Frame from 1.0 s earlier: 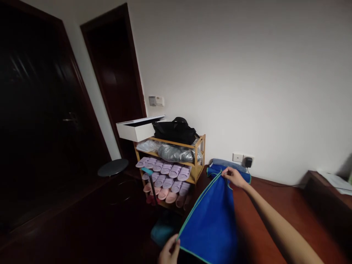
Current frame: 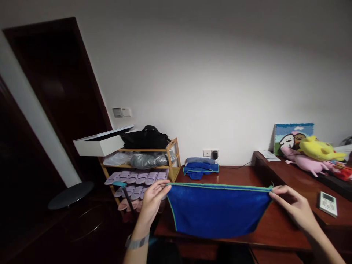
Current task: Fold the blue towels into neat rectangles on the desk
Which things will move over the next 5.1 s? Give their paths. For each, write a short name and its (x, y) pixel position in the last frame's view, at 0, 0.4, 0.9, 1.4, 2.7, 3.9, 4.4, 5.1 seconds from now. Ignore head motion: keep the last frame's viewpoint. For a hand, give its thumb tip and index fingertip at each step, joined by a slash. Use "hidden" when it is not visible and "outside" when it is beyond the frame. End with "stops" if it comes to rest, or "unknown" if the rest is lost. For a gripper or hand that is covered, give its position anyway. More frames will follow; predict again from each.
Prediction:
blue towel with green trim: (219, 210) (226, 216) (217, 202) (214, 204) (216, 210) stops
left hand: (171, 187)/(168, 182) (175, 187)/(173, 185) (199, 179)/(199, 178) (201, 219)/(199, 208) (206, 206)/(206, 198) (204, 185)/(203, 180) (224, 189)/(223, 182) (208, 185)/(205, 180)
right hand: (271, 195)/(274, 196) (281, 203)/(286, 202) (239, 180)/(238, 182) (229, 213)/(230, 203) (228, 193)/(230, 188) (226, 186)/(228, 181) (226, 188)/(226, 183) (226, 191)/(228, 186)

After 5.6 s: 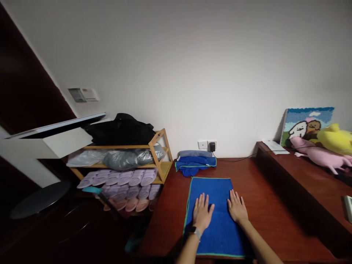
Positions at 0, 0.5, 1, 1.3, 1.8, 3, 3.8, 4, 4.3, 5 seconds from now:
left hand: (213, 205)/(209, 194) (210, 216)/(208, 202) (209, 225)/(203, 211) (200, 229)/(194, 213) (222, 230)/(218, 212) (202, 228)/(199, 212) (197, 215)/(192, 202) (196, 216)/(192, 203) (205, 205)/(200, 193) (198, 205)/(193, 194)
right hand: (228, 200)/(231, 191) (232, 214)/(233, 203) (230, 215)/(233, 203) (233, 224)/(235, 211) (234, 234)/(237, 219) (229, 215)/(231, 204) (229, 210)/(231, 199) (228, 203)/(230, 194) stops

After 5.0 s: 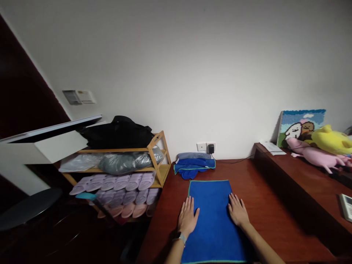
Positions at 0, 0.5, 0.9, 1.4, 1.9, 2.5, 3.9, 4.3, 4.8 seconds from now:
left hand: (198, 208)/(193, 197) (198, 208)/(195, 196) (222, 189)/(219, 181) (197, 187)/(193, 180) (223, 192)/(220, 183) (198, 198)/(194, 188) (203, 207)/(198, 196) (228, 220)/(224, 207) (197, 226)/(192, 213)
right hand: (229, 203)/(230, 194) (223, 187)/(225, 180) (224, 188)/(226, 181) (224, 188)/(226, 181) (224, 188)/(225, 181) (225, 189)/(226, 182) (230, 216)/(231, 205) (230, 216)/(231, 205) (232, 221)/(233, 209)

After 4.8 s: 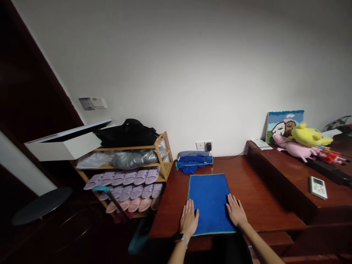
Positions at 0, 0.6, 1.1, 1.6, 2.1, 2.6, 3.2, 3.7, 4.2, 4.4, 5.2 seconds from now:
left hand: (197, 210)/(193, 200) (231, 216)/(228, 203) (194, 225)/(192, 209) (227, 220)/(225, 206) (195, 225)/(193, 210) (210, 215)/(208, 201) (198, 205)/(193, 197) (196, 205)/(190, 197) (219, 195)/(215, 187) (203, 196)/(197, 189) (214, 184)/(211, 177)
right hand: (226, 205)/(227, 196) (228, 214)/(226, 204) (229, 214)/(229, 203) (230, 221)/(229, 210) (230, 219)/(230, 208) (226, 205)/(227, 197) (226, 205)/(227, 197) (223, 196)/(226, 188) (224, 196)/(225, 188) (224, 196)/(225, 189) (219, 181)/(221, 175)

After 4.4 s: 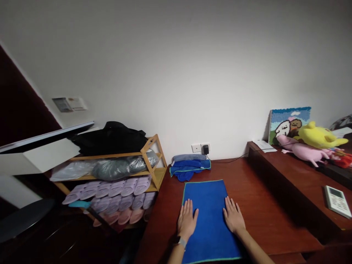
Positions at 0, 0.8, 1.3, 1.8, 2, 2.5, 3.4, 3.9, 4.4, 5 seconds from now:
blue towel with green trim: (208, 217) (204, 211) (204, 214) (210, 214) (231, 212) (241, 209) (236, 175) stops
plain blue towel: (189, 164) (189, 164) (189, 164) (189, 164) (189, 164) (189, 164) (189, 164) (189, 164) (186, 162) (179, 159)
left hand: (200, 210)/(194, 200) (213, 195)/(209, 185) (178, 210)/(176, 200) (209, 245)/(211, 231) (221, 236)/(220, 223) (219, 230)/(216, 217) (183, 200)/(182, 192) (183, 200)/(183, 192) (183, 201)/(182, 192) (175, 199)/(177, 195)
right hand: (224, 209)/(226, 199) (218, 189)/(220, 182) (218, 190)/(219, 182) (222, 197)/(221, 189) (243, 202)/(245, 194) (234, 197)/(233, 189) (235, 168)/(238, 164) (230, 169)/(230, 166) unknown

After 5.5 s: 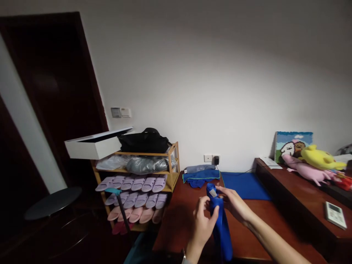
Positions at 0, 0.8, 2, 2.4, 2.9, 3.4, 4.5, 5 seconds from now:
plain blue towel: (221, 224) (232, 246) (231, 248) (233, 235) (238, 237) (227, 191) (216, 223) (216, 228)
left hand: (218, 206)/(213, 198) (221, 207)/(220, 199) (217, 199)/(214, 201) (164, 192)/(159, 194) (167, 202)/(165, 200) (169, 176)/(168, 176) unknown
right hand: (217, 187)/(213, 191) (239, 208)/(236, 210) (246, 219)/(243, 217) (319, 215)/(310, 206) (333, 220)/(326, 216) (299, 185)/(297, 186) (277, 228)/(274, 227) (253, 207)/(254, 202)

